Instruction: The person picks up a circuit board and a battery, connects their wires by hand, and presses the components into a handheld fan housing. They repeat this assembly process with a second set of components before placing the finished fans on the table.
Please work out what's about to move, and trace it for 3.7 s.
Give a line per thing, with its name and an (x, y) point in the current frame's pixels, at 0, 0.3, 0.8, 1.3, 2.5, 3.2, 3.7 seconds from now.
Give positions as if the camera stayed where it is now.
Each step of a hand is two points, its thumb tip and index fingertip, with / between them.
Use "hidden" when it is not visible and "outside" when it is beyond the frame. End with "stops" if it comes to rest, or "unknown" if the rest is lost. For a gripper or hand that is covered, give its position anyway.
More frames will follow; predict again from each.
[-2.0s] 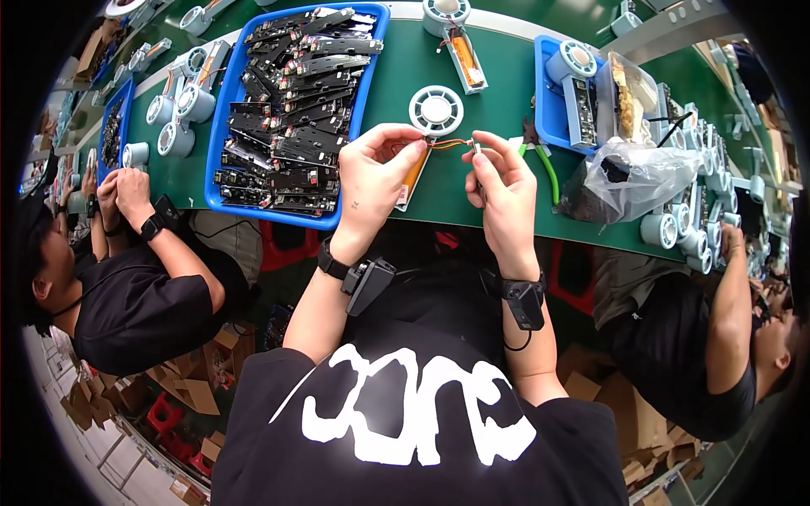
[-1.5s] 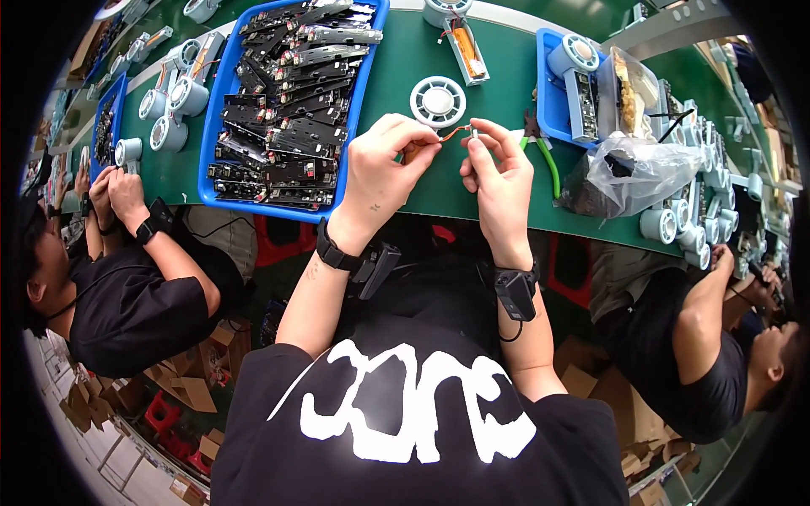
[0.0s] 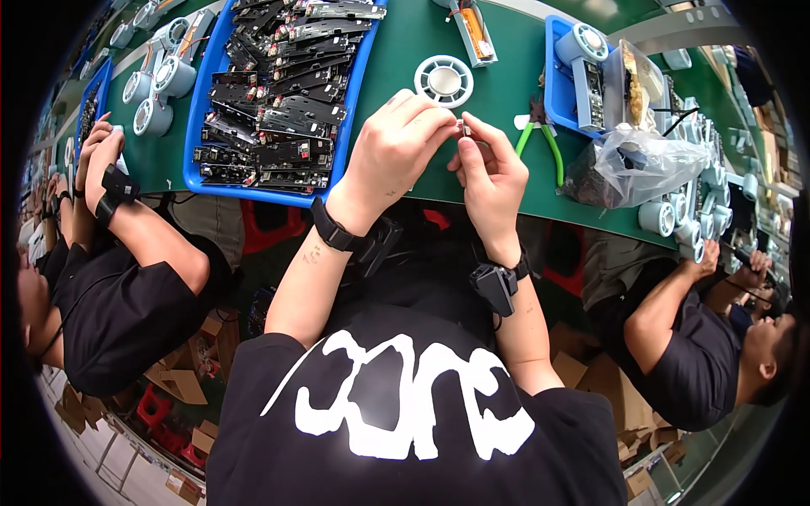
narrow black circuit board: (466, 134) (464, 132) (464, 136) (478, 147) (471, 153) stops
left hand: (448, 129)/(447, 119) (447, 128)/(446, 119) (451, 130)/(448, 120) (445, 135)/(446, 124) (428, 134)/(418, 117) (414, 126)/(420, 113) (425, 121)/(428, 108)
right hand: (463, 141)/(461, 115) (461, 138)/(459, 111) (464, 142)/(456, 114) (460, 143)/(449, 118) (466, 128)/(450, 117) stops

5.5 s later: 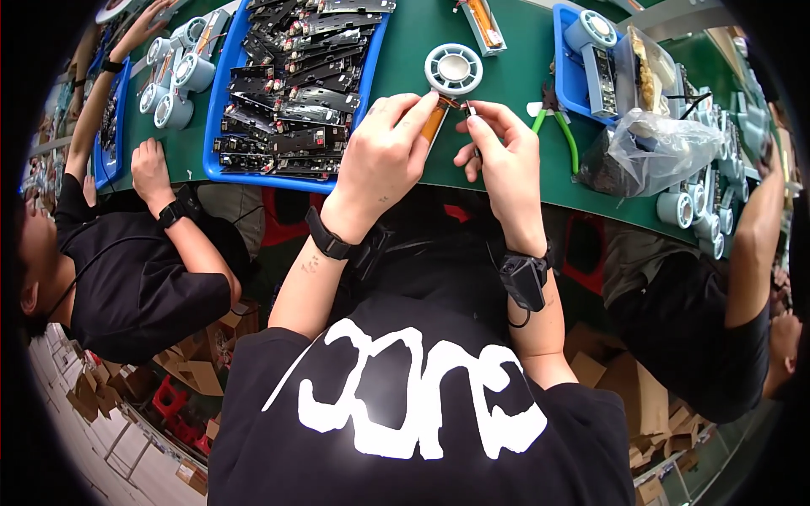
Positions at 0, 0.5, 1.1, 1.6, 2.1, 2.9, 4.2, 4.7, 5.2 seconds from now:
light blue handheld fan housing: (443, 95) (449, 91) (453, 96) (456, 94) (455, 92) outside hidden hidden hidden
narrow black circuit board: (475, 133) (459, 121) (467, 124) (466, 116) hidden hidden hidden hidden hidden
light blue fan housing with orange battery: (480, 18) (480, 18) (480, 18) (480, 18) (480, 18) (480, 18) (504, 5) (487, 90) (472, 99)
narrow black circuit board: hidden hidden hidden hidden hidden hidden (250, 92) (359, 240) (401, 225)
left hand: (420, 131)/(437, 98) (428, 125)/(440, 97) (430, 142)/(444, 107) (436, 151)/(449, 115) (242, 193)/(241, 170) (268, 221)/(274, 228) (257, 116)/(258, 119) (348, 246)/(349, 227) (392, 218)/(393, 208)
right hand: (472, 117)/(462, 105) (456, 119)/(461, 100) (457, 123)/(468, 104) (459, 120)/(476, 95) (456, 129)/(481, 92) outside (513, 47)/(540, 41) (478, 145)/(505, 146) (450, 123)/(459, 104)

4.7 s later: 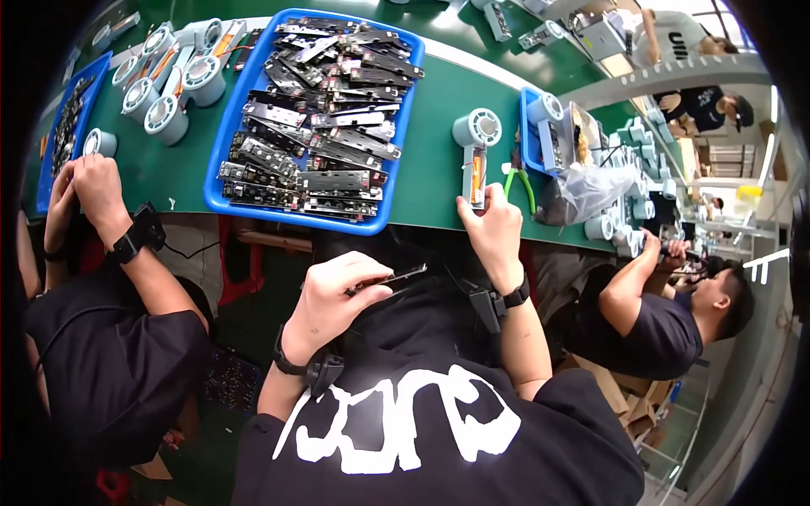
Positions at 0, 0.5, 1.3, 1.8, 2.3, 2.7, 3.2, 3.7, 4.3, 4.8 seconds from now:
narrow black circuit board: (390, 278) (411, 266) (438, 213) (440, 205) (426, 213) (426, 207) (431, 198) (436, 189) (441, 183) (440, 182)
left hand: (375, 286)/(382, 266) (403, 260)/(403, 251) (455, 185)/(444, 183) (451, 177)/(443, 170) (442, 187)/(437, 173) (439, 178)/(445, 169) (439, 185)/(443, 168) (438, 182)/(444, 166) (438, 181)/(448, 168) (444, 183)/(447, 168)
right hand: (463, 197)/(482, 198) (458, 179)/(465, 165) (486, 181)/(481, 175) (460, 177)/(463, 168) (460, 176)/(463, 169) (457, 178)/(462, 173) (453, 182)/(459, 178) (452, 182)/(457, 177) (452, 180)/(458, 173) (469, 185)/(482, 171)

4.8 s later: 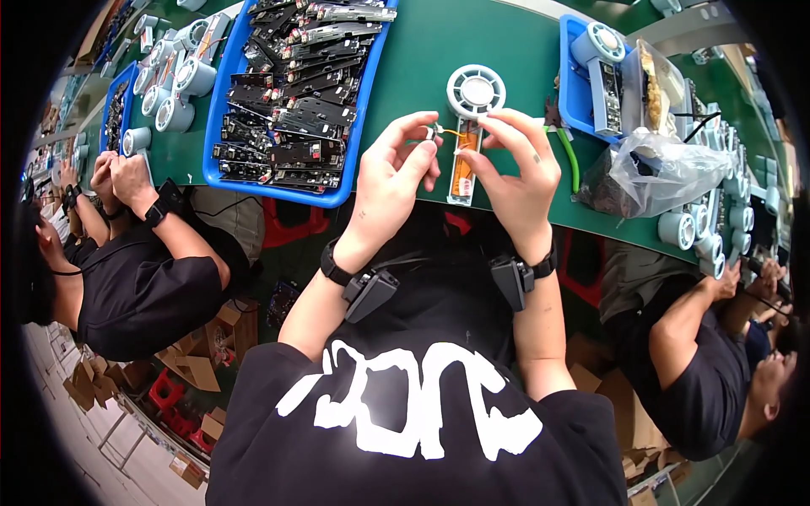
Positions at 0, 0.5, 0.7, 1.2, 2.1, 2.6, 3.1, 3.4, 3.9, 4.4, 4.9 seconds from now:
narrow black circuit board: (429, 142) (462, 189) (477, 189) (492, 201) (501, 188) (494, 183) (492, 174) (493, 169) (496, 168) (534, 170) hidden
left hand: (432, 143)/(442, 123) (437, 168)/(450, 151) (452, 150)/(478, 133) (468, 165)/(484, 156) (482, 152)/(487, 140) (482, 148)/(480, 138) (474, 153)/(481, 141) (474, 151)/(475, 141) (476, 153)/(476, 144) (502, 165)/(491, 156) (519, 164)/(506, 153)
right hand: (465, 145)/(478, 128) (447, 193)/(481, 159) (460, 194)/(491, 158) (482, 191)/(503, 150) (498, 181)/(498, 139) (482, 178)/(494, 135) (477, 178)/(492, 136) (481, 179)/(498, 137) (484, 177)/(499, 140) (521, 181)/(536, 149) (544, 159)/(545, 146)

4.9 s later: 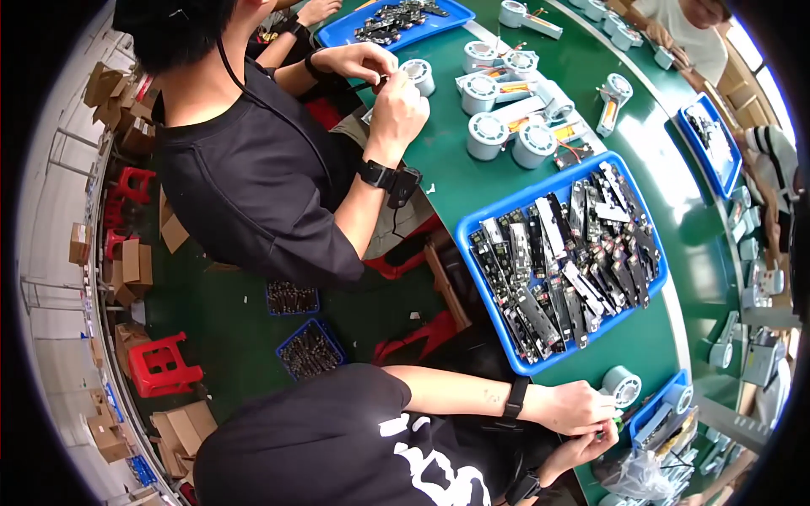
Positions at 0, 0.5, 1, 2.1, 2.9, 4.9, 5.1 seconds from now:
left hand: (595, 427)/(596, 416) (598, 428)/(601, 425) (597, 426)/(603, 424) (594, 411)/(595, 410) (589, 410)/(592, 411) (587, 423)/(593, 417) (589, 422)/(594, 416)
right hand: (600, 428)/(606, 422) (617, 430)/(607, 429) (615, 427)/(604, 430) (593, 428)/(608, 416) (581, 425)/(599, 416) stops

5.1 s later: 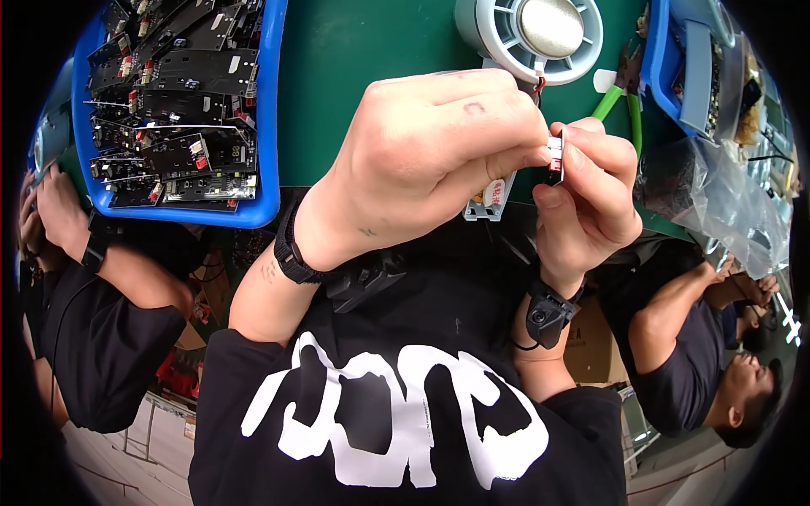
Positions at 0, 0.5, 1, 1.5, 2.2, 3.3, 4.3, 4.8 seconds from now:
light blue fan housing with orange battery: (519, 76) (519, 76) (499, 62) (491, 50) (481, 47) (541, 68) (556, 70) (551, 66)
narrow black circuit board: (557, 167) (545, 166) (569, 150) (575, 135) hidden hidden hidden hidden
left hand: (537, 159)/(537, 138) (529, 153)/(533, 131) (477, 141)/(486, 120) (524, 113)/(486, 106) (516, 58)/(488, 39) (537, 121)/(531, 110) (562, 133)/(553, 122) (570, 141)/(559, 131)
right hand: (515, 183)/(555, 154) (530, 176)/(564, 130) (577, 126)/(584, 80) (585, 128)/(589, 79) outside unknown

